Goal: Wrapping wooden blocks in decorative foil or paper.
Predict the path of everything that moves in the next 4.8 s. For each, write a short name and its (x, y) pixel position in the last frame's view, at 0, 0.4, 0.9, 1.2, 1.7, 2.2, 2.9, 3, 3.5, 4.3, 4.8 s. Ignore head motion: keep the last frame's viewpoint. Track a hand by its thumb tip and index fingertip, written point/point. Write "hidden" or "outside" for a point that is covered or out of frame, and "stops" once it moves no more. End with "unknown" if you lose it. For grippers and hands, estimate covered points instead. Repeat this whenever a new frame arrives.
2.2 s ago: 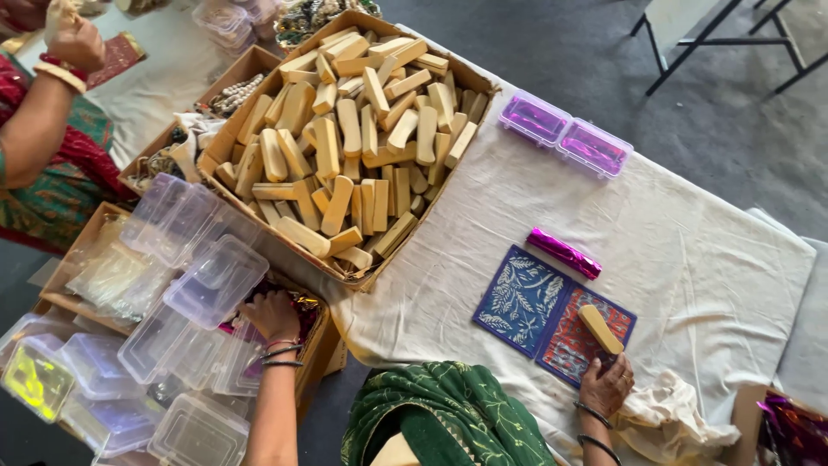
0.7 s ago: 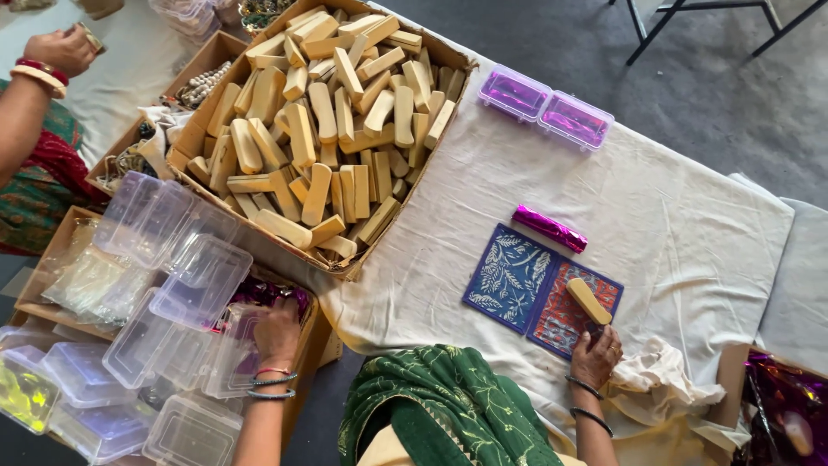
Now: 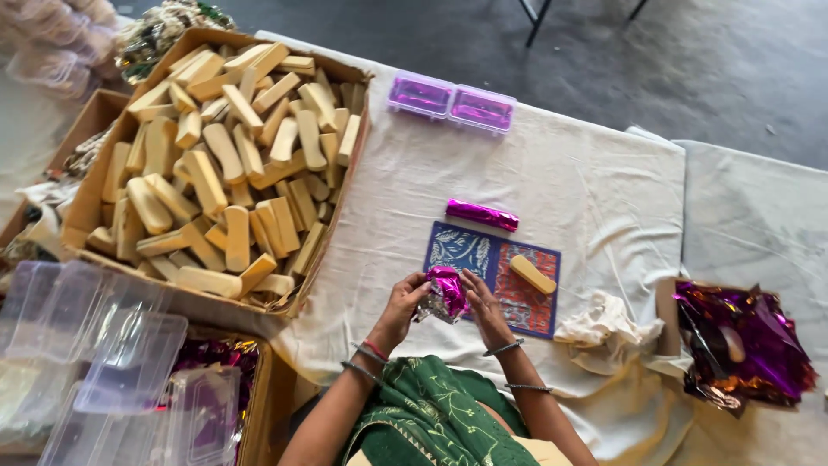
magenta and silver foil sheet: (444, 293) (462, 297) (473, 296) (474, 302) (480, 300) (465, 311) (473, 310) (475, 308) (483, 306) (479, 304) (485, 309)
left hand: (429, 284)/(436, 280) (458, 284)/(460, 276) (450, 292)/(451, 291) (450, 268)/(452, 262) (476, 300)/(453, 287) (455, 312)/(457, 295) (455, 293)/(460, 283) (468, 299)/(477, 289) (498, 322)/(491, 288) (491, 324)/(488, 281) (500, 332)/(503, 285)
right hand: (468, 293)/(465, 273) (467, 303)/(470, 287) (503, 297)/(499, 295) (499, 304)/(494, 299) (504, 304)/(502, 302) (482, 313)/(491, 289) (501, 300)/(503, 298) (502, 301)/(503, 299) (517, 300)/(514, 307) (508, 300)/(511, 284) (533, 301)/(548, 278)

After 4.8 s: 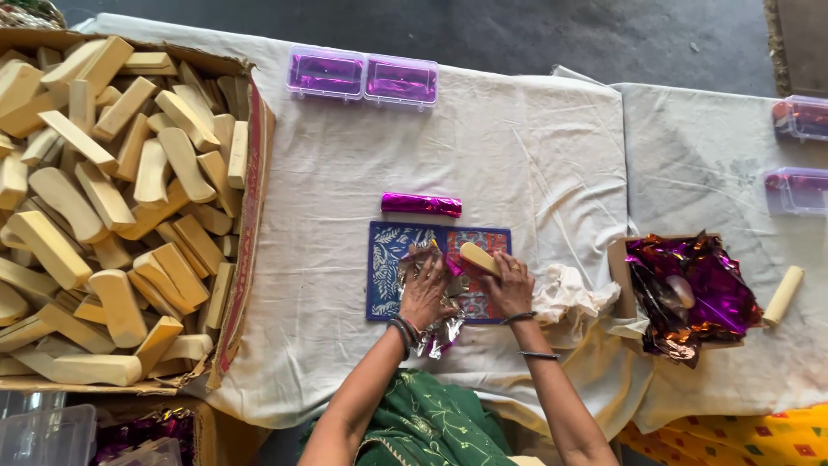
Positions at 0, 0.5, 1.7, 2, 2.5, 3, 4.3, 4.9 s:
pale wooden block: (481, 259) (421, 291) (411, 272) (415, 266) (438, 250) (434, 261) (446, 264) (443, 265)
left hand: (456, 313)/(451, 264) (452, 297)/(450, 275) (447, 296)/(453, 266) (451, 309)/(451, 266) (457, 316)/(452, 269) (449, 312)/(442, 282) (431, 264)/(430, 248) (427, 255)/(430, 250)
right hand: (484, 277)/(496, 251) (435, 308)/(437, 287) (428, 288)/(433, 270) (428, 279)/(431, 263) (450, 263)/(453, 245) (450, 272)/(450, 252) (452, 269)/(462, 259) (455, 265)/(458, 258)

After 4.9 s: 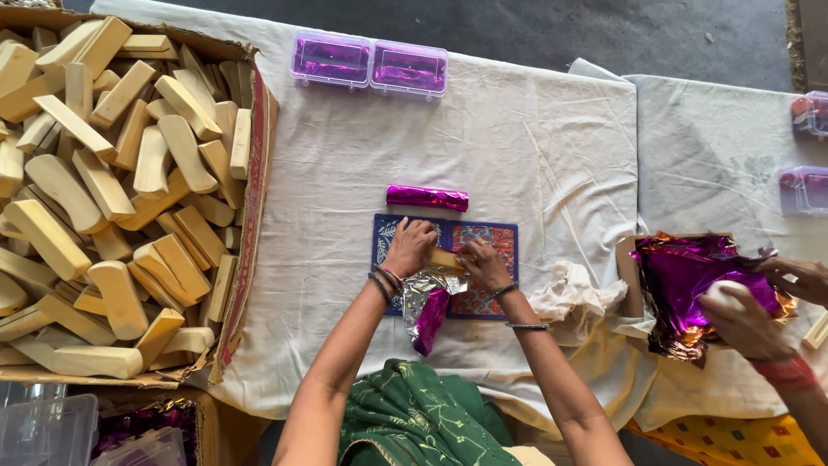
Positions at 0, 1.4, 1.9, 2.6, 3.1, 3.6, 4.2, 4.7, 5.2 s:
magenta and silver foil sheet: (430, 293) (438, 281) (440, 273) (444, 271) stops
left hand: (428, 249)/(432, 244) (444, 253)/(440, 242) (437, 263)/(440, 240) (438, 260)/(437, 240) (436, 259)/(438, 238) (437, 259)/(439, 235) (435, 257)/(437, 233) (432, 249)/(436, 234) (434, 259)/(436, 234)
right hand: (457, 259)/(460, 252) (462, 257)/(464, 251) (475, 268)/(478, 263) (469, 264)/(476, 251) (451, 291)/(452, 272) (476, 274)/(474, 265) (464, 267)/(471, 259) (463, 268)/(462, 249) (462, 255)/(466, 247)

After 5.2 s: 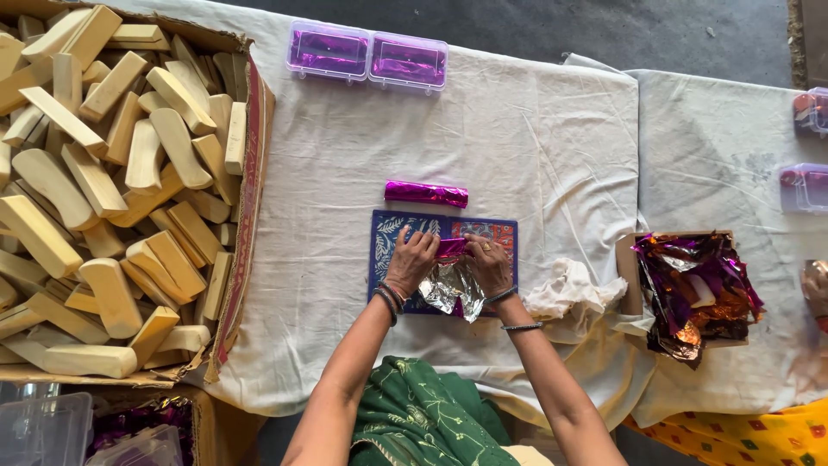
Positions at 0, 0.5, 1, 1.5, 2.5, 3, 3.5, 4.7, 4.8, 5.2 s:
left hand: (435, 259)/(437, 234) (432, 253)/(438, 240) (429, 259)/(436, 242) (420, 267)/(424, 251) (429, 272)/(433, 269) (409, 274)/(411, 257) (421, 274)/(416, 286) (428, 258)/(438, 244) (428, 258)/(438, 246) (432, 266)/(440, 246)
right hand: (463, 255)/(467, 247) (466, 261)/(461, 239) (458, 261)/(457, 245) (455, 266)/(458, 255) (461, 279)/(457, 262) (455, 279)/(455, 255) (455, 273)/(458, 249) (470, 270)/(473, 247) (470, 269)/(473, 248) (457, 266)/(456, 247)

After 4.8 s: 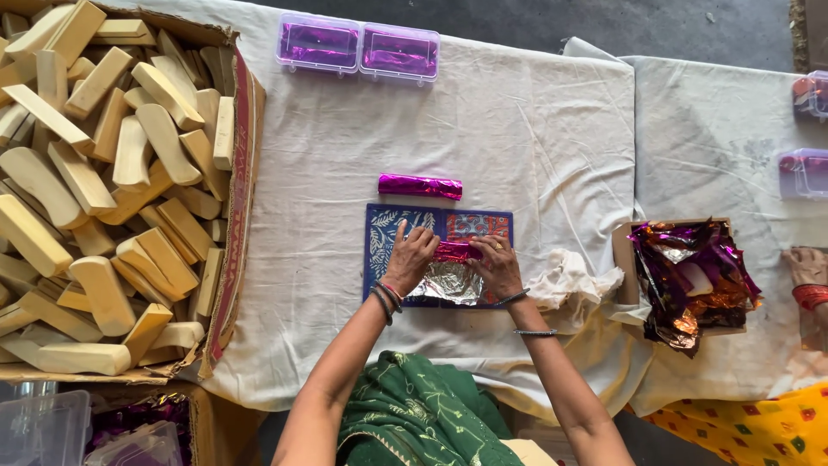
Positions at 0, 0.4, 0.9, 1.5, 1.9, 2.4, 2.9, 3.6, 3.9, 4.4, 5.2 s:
left hand: (426, 250)/(436, 238) (429, 259)/(438, 238) (424, 258)/(426, 232) (432, 254)/(434, 244) (428, 255)/(436, 247) (431, 256)/(432, 236) (431, 259)/(431, 249) (429, 263)/(436, 242) (430, 264)/(437, 241) (430, 260)/(436, 241) (426, 249)/(436, 220)
right hand: (468, 261)/(471, 240) (455, 258)/(454, 240) (456, 261)/(458, 241) (458, 265)/(459, 247) (461, 269)/(459, 255) (468, 253)/(464, 241) (467, 268)/(463, 254) (489, 272)/(485, 255) (465, 269)/(471, 248) (457, 262)/(460, 241) (458, 261)/(467, 246)

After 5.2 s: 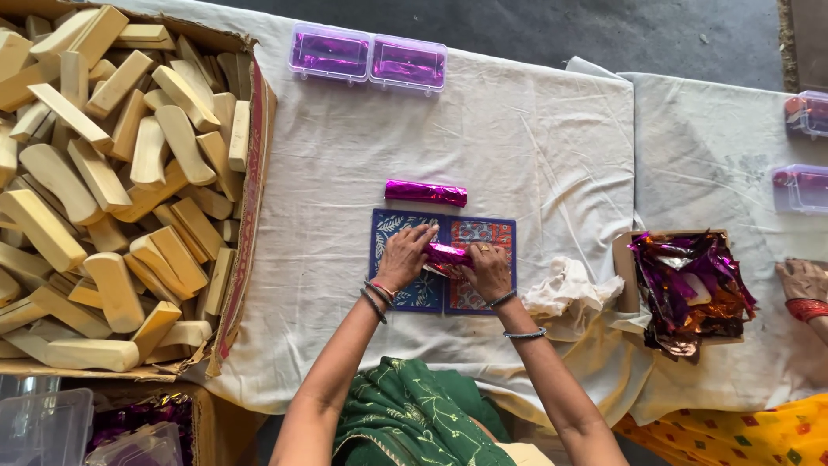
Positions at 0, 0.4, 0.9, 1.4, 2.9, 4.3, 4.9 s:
magenta and silver foil sheet: (446, 256) (446, 264) (446, 270) (443, 274) (454, 273) (451, 267) (484, 219)
left hand: (426, 255)/(436, 226) (427, 260)/(438, 251) (427, 285)/(432, 267) (432, 285)/(436, 258) (440, 285)/(442, 255) (438, 279)/(441, 255) (430, 282)/(423, 247)
right hand: (458, 267)/(467, 252) (462, 275)/(465, 260) (461, 288)/(455, 277) (450, 287)/(455, 260) (466, 285)/(467, 264) (462, 281)/(458, 257) (505, 231)/(503, 212)

